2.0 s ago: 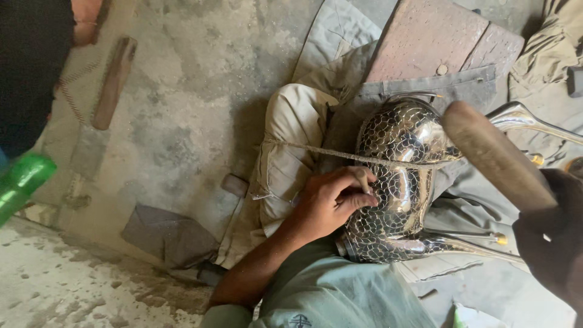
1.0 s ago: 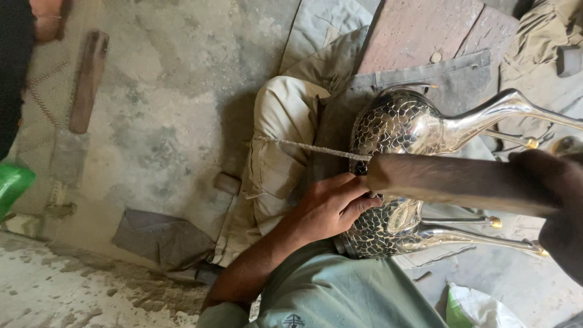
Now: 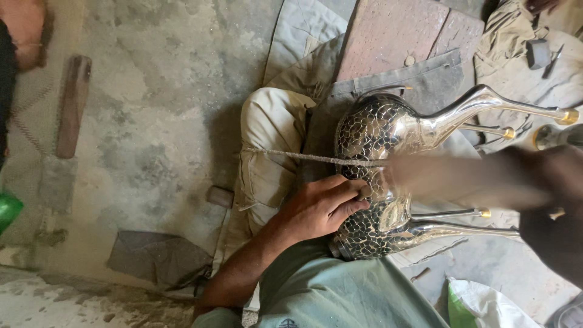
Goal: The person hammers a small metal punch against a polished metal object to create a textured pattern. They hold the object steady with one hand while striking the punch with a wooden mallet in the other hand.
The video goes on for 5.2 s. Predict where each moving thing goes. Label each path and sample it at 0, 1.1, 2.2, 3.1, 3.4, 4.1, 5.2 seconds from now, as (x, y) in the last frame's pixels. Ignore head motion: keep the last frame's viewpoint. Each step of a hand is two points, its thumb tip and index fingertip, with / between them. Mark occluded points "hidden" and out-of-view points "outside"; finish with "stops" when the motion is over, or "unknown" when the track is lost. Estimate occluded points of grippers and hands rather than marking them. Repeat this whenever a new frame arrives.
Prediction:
wooden stick mallet: (483, 180) (444, 194) (429, 171) (417, 189) (407, 191) (416, 170) (378, 131)
small metal punch: hidden hidden hidden hidden hidden (328, 181) (348, 174)
left hand: (366, 208)/(366, 192) (356, 207)/(358, 195) (354, 203)/(349, 189) (345, 206)/(345, 190) (344, 206)/(345, 190) (343, 196)/(339, 185) (359, 192)/(350, 181)
right hand: (522, 191)/(501, 159) (513, 214)/(496, 170) (492, 193)/(474, 146) (473, 201)/(460, 161) (463, 210)/(450, 163) (460, 188)/(453, 154) (443, 164)/(441, 143)

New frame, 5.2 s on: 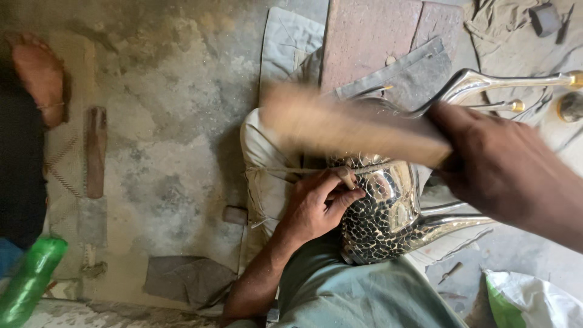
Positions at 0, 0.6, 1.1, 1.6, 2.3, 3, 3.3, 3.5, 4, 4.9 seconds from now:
wooden stick mallet: (373, 132) (387, 162) (384, 166) (374, 168) (372, 170) (356, 172) (386, 182) (378, 184) (351, 183) (570, 229)
small metal punch: (349, 179) hidden hidden hidden hidden hidden hidden hidden hidden (248, 164)
thin rope loop: (319, 171) (319, 171) (319, 171) (319, 171) (319, 171) (319, 171) (319, 171) (319, 171) (319, 171) (348, 163)
left hand: (362, 196)/(353, 186) (363, 201)/(353, 192) (365, 205)/(359, 188) (363, 211)/(362, 186) (363, 208)/(355, 195) (361, 215)/(360, 195) (360, 215)/(358, 188) (359, 218)/(360, 195) (359, 216)/(356, 192) (267, 166)/(249, 157)
right hand: (445, 156)/(440, 135) (452, 160)/(446, 141) (457, 171)/(460, 155) (466, 181)/(458, 155) (438, 157)/(429, 136) (454, 179)/(434, 144) (454, 183)/(440, 154) (447, 177)/(429, 157) (425, 168)/(417, 156) (534, 216)/(551, 212)

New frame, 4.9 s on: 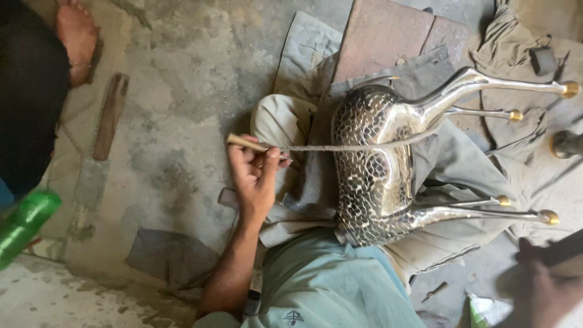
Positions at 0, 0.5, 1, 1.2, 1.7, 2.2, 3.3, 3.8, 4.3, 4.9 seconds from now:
wooden stick mallet: (556, 255) (512, 256) (506, 253) (495, 242) (457, 198) (487, 202) (476, 141) (447, 141) (468, 116) (455, 160)
small metal punch: (255, 146) (314, 132) (306, 93) (303, 127) (293, 120) (288, 95) (358, 175) (361, 178) (367, 180) hidden
polished patterned metal animal figure: (375, 166) (375, 166) (375, 166) (375, 166) (356, 165) (363, 190) (372, 198) stops
thin rope loop: (351, 148) (370, 136) (372, 135) (372, 137) (363, 136) (357, 134) (333, 132) stops
left hand: (273, 150)/(257, 140) (319, 144)/(314, 126) (316, 97)/(311, 83) (316, 138)/(308, 122) (302, 133)/(296, 124) (305, 111)/(299, 97) (372, 185)/(363, 172) (377, 189)/(366, 182) (381, 191)/(372, 178) (366, 195)/(356, 183)
right hand: (522, 239)/(538, 237) (471, 241)/(469, 238) (467, 240)/(463, 237) (460, 233)/(458, 229) (416, 231)/(416, 202) (449, 219)/(434, 203) (519, 181)/(529, 129) (507, 141)/(492, 100) (513, 141)/(484, 105) (492, 162)/(468, 128)

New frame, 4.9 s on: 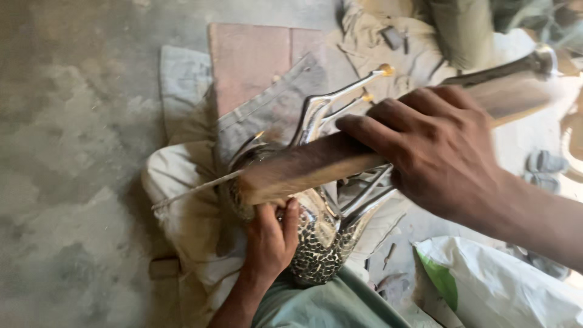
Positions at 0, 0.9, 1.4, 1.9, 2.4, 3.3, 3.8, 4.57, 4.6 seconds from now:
wooden stick mallet: (351, 153) (359, 157) (347, 153) (356, 167) (341, 157) (359, 143) (369, 76) (346, 124) (365, 91)
small metal punch: hidden hidden (291, 202) (292, 202) (293, 203) (287, 187) (280, 195) (288, 192) (288, 191)
left hand: (295, 206)/(283, 198) (302, 206)/(290, 188) (305, 205)/(294, 201) (304, 206)/(297, 200) (307, 205)/(298, 202) (302, 193)/(289, 190) (298, 199)/(285, 191) (305, 196)/(290, 183) (304, 197)/(290, 183)
right hand: (378, 145)/(349, 123) (398, 147)/(370, 114) (401, 144)/(369, 120) (406, 161)/(373, 134) (408, 164)/(369, 129) (402, 149)/(385, 126) (396, 140)/(386, 92) (394, 127)/(356, 93) (391, 128)/(357, 92)

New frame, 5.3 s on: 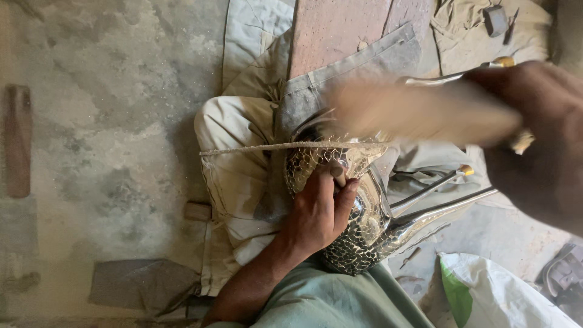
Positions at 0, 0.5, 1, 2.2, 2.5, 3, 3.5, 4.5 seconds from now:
wooden stick mallet: (433, 111) (425, 135) (420, 163) (440, 111) (420, 160) (418, 172) (403, 170) (418, 143)
small metal punch: (339, 175) (340, 177) hidden (332, 178) hidden hidden hidden (333, 186)
left hand: (355, 187)/(343, 170) (355, 189)/(345, 170) (352, 195)/(348, 175) (348, 187)/(338, 173) (344, 193)/(337, 176) (338, 192)/(331, 174) (340, 195)/(327, 191) (348, 192)/(339, 180)
right hand: (484, 138)/(460, 89) (485, 144)/(464, 105) (504, 170)/(478, 126) (489, 145)/(444, 110) (486, 155)/(451, 118) (466, 177)/(449, 133) (485, 184)/(456, 142) (493, 154)/(458, 121)

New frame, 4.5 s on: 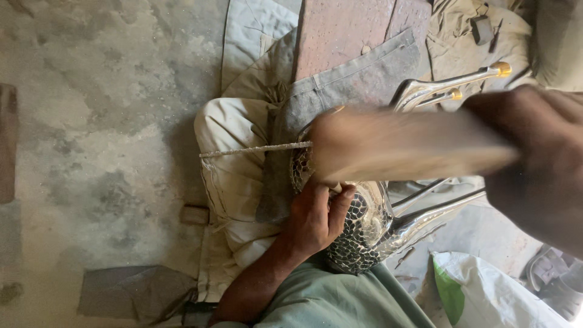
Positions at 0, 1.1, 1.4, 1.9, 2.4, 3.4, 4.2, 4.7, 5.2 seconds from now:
wooden stick mallet: (419, 144) (410, 185) (408, 154) (412, 149) (416, 140) (390, 186) (382, 179) (403, 179) (470, 205)
small metal punch: (335, 188) hidden hidden (337, 193) (338, 191) hidden hidden hidden (188, 191)
left hand: (350, 193)/(341, 181) (350, 202)/(343, 181) (352, 201)/(350, 186) (354, 197)/(346, 182) (354, 199)/(348, 185) (350, 207)/(343, 186) (346, 211)/(341, 195) (318, 194)/(309, 177) (199, 183)/(178, 171)
right hand: (490, 154)/(458, 124) (473, 174)/(459, 134) (463, 149)/(448, 119) (477, 128)/(444, 115) (481, 148)/(448, 124) (452, 175)/(424, 146) (439, 174)/(411, 147) (457, 187)/(442, 168) (448, 192)/(452, 189)

